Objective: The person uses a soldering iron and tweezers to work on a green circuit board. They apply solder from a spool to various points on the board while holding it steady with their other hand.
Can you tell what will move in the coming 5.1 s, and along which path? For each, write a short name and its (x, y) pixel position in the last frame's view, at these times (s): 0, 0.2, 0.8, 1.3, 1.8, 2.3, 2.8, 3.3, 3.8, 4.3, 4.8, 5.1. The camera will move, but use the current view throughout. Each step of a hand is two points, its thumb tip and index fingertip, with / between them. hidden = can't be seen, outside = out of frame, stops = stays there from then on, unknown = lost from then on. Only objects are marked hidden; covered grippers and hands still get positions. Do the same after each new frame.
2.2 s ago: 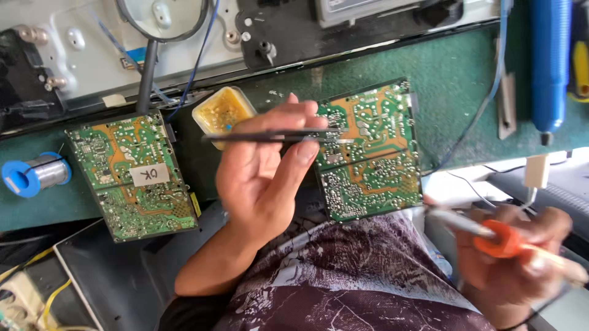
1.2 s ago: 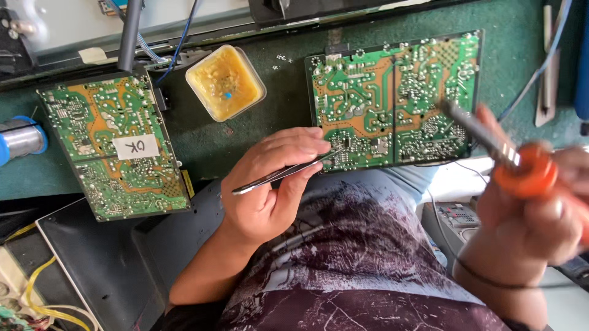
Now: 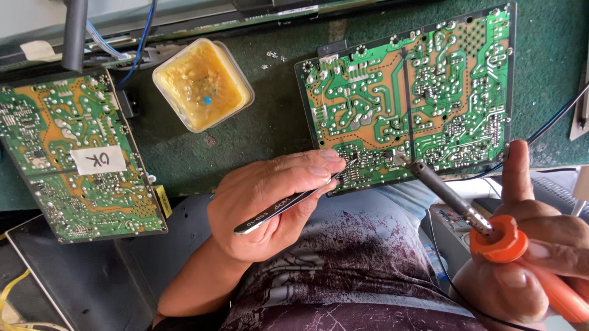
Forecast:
green circuit board without label: (408, 103) (408, 103) (408, 103) (408, 103) (408, 103) (408, 103) (408, 103) (408, 103) (408, 103) (403, 103) (405, 94) (404, 91)
orange-handled soldering iron: (500, 240) (494, 239) (481, 240) (464, 241) (459, 238) (460, 237) (458, 238) (458, 238) (465, 241) (487, 241) (517, 219) (487, 247)
left hand: (321, 195)/(327, 180) (322, 196)/(327, 182) (329, 198)/(328, 182) (328, 198)/(326, 181) (327, 200)/(327, 181) (326, 200)/(329, 181) (326, 200)/(329, 181) (326, 200)/(329, 183) (329, 200)/(329, 183) (330, 200)/(328, 183) (328, 196)/(326, 181) (335, 193)/(331, 181)
right hand: (520, 272)/(521, 271) (515, 268)/(503, 265) (492, 265)/(493, 248) (467, 272)/(477, 243) (462, 271)/(470, 240) (461, 269)/(471, 239) (459, 268)/(469, 237) (461, 269)/(471, 240) (469, 273)/(478, 240) (503, 266)/(495, 259) (542, 250)/(551, 251) (503, 283)/(514, 266)

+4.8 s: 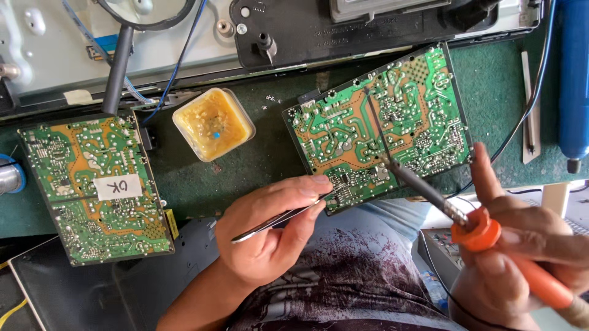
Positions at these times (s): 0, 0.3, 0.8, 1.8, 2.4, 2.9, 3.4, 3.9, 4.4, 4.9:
black tweezers: (288, 214) (293, 215) (296, 217) (298, 220) (298, 222) (299, 222) (298, 222) (297, 224) (282, 209) (284, 217)
orange-handled soldering iron: (478, 230) (457, 257) (443, 260) (438, 259) (440, 264) (439, 259) (439, 260) (456, 257) (478, 245) (469, 244)
left hand: (319, 213)/(316, 201) (325, 211)/(321, 201) (323, 213)/(320, 199) (321, 221)/(322, 202) (322, 218)/(323, 202) (323, 221)/(324, 201) (321, 220)/(325, 203) (320, 222)/(324, 203) (314, 206)/(309, 195) (314, 217)/(304, 205)
right hand: (498, 255)/(506, 256) (473, 288)/(480, 272) (450, 279)/(452, 260) (451, 286)/(445, 257) (452, 285)/(441, 270) (452, 285)/(447, 259) (451, 284)/(446, 261) (468, 270)/(457, 282) (504, 270)/(506, 269) (489, 269)/(509, 268)

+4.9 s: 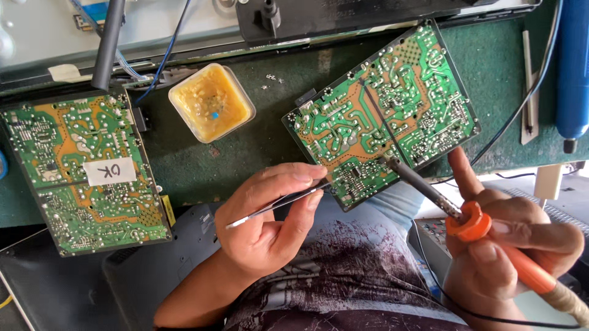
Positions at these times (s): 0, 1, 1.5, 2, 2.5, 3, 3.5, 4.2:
green circuit board without label: (382, 118) (374, 118) (380, 121) (373, 172) (356, 158) (356, 158) (356, 158) (391, 172)
black tweezers: (285, 200) (288, 205) (279, 195) (277, 282) (298, 278) (287, 269) (277, 260) (313, 213)
orange-handled soldering iron: (469, 222) (459, 242) (493, 205) (507, 198) (526, 250) (500, 263) (493, 254) (527, 255)
left hand: (315, 199)/(306, 186) (321, 200)/(312, 185) (307, 202)/(295, 185) (303, 300)/(295, 277) (325, 282)/(315, 269) (315, 268)/(299, 255) (306, 261)/(291, 249) (338, 223)/(333, 205)
right hand: (490, 246)/(509, 244) (476, 265)/(495, 263) (519, 230)/(542, 226) (543, 216)/(568, 223) (545, 275)/(541, 269) (518, 286)/(515, 282) (514, 298)/(517, 283) (539, 314)/(524, 289)

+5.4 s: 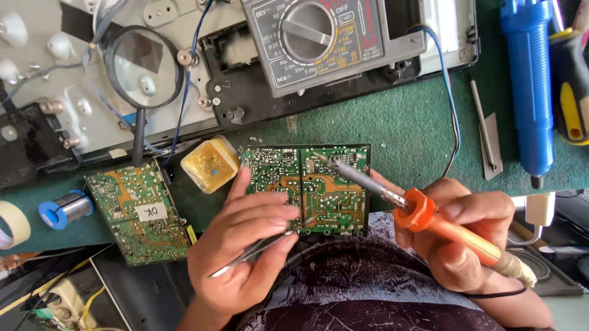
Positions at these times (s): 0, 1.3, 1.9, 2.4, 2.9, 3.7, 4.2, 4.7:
green circuit board without label: (304, 188) (314, 199) (320, 196) stops
black tweezers: (258, 248) (268, 198) (284, 216) (287, 212) (291, 214) (281, 205) stops
orange-handled soldering iron: (415, 211) (412, 231) (421, 241) (415, 242) (412, 243) (408, 244) (401, 245) (398, 243)
left hand: (290, 240)/(282, 231) (299, 196)/(288, 181) (306, 211)/(297, 189) (311, 204)/(299, 186) (311, 208)/(302, 190) (305, 201)/(300, 187) stops
right hand: (456, 256)/(458, 224) (394, 257)/(402, 253) (431, 281)/(447, 258) (430, 275)/(438, 259) (421, 274)/(440, 261) (412, 277)/(426, 260) (403, 277)/(419, 262) (400, 272)/(414, 258)

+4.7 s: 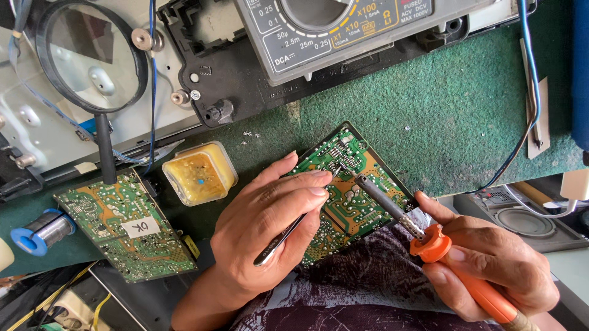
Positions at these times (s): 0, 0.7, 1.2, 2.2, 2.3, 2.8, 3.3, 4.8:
right hand: (434, 276)/(453, 262) (434, 277)/(452, 262) (433, 278)/(455, 267) (439, 285)/(455, 276) (439, 285)/(458, 273) (434, 281)/(450, 266) stops

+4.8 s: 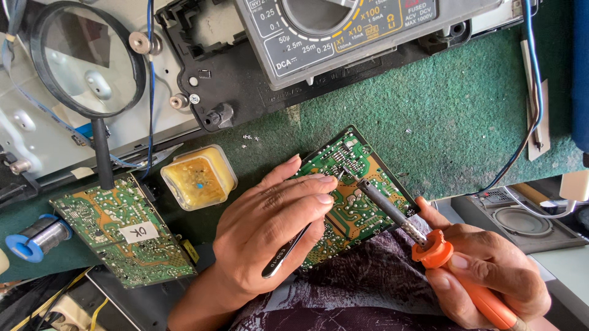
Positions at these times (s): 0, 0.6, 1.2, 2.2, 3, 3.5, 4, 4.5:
black tweezers: (303, 230) (304, 232) (305, 232) (307, 231) (312, 236) (311, 239) stops
orange-handled soldering iron: (433, 250) (433, 250) (433, 250) (459, 245) (491, 236) (504, 234) (502, 237) (501, 238)
left hand: (324, 217)/(325, 203) (326, 219)/(326, 208) (324, 218)/(326, 207) (329, 217)/(329, 205) (339, 219)/(337, 205) (330, 224)/(328, 209) (337, 220)/(328, 210) (332, 223)/(330, 209)
right hand: (439, 284)/(455, 271) (438, 283)/(456, 272) (438, 283)/(457, 272) (469, 274)/(497, 269) (512, 268)/(512, 252) (535, 237)/(511, 243) (532, 240)/(501, 245) (528, 237)/(500, 244)

